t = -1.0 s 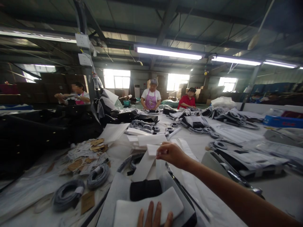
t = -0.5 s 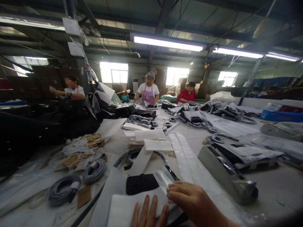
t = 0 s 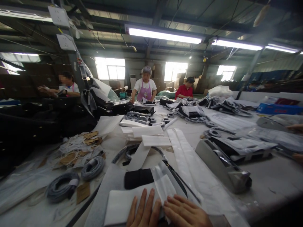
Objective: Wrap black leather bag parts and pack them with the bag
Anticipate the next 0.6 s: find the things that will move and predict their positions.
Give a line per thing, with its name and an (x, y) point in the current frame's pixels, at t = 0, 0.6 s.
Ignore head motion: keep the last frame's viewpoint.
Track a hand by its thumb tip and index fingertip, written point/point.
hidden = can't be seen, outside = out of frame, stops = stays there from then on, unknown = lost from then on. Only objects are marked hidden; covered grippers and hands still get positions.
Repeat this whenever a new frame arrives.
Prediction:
right hand: (174, 220)/(165, 211) outside/(166, 217)

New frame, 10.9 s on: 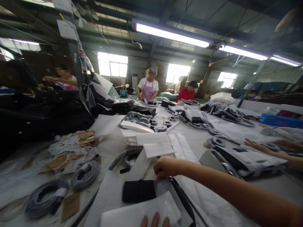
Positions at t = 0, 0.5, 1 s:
clear plastic strip: (163, 192) (163, 199) (164, 206)
right hand: (158, 184)/(158, 177) (165, 216)/(150, 171) (159, 184)/(152, 175)

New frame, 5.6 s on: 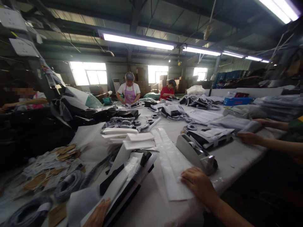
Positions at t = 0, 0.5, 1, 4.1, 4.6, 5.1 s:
black leather bag in white foam wrap: hidden hidden (114, 186) hidden hidden (123, 203)
folded white foam packet: hidden hidden (108, 184) hidden hidden (123, 214)
clear plastic strip: hidden hidden (127, 157) hidden hidden (147, 185)
clear plastic strip: hidden hidden hidden (100, 173) (81, 192) (105, 224)
right hand: (182, 178)/(181, 179) (157, 202)/(153, 194) outside (92, 156)/(95, 155) (91, 189)/(87, 193) outside

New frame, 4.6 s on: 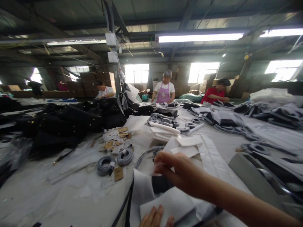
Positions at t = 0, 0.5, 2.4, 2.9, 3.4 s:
black leather bag in white foam wrap: hidden (169, 194) (163, 197) (169, 194) (173, 197)
clear plastic strip: (151, 167) (160, 203) (156, 195) (157, 192) (159, 194)
right hand: (157, 169)/(156, 171) outside (143, 178)/(141, 174) outside/(164, 223) (171, 226)/(166, 221)

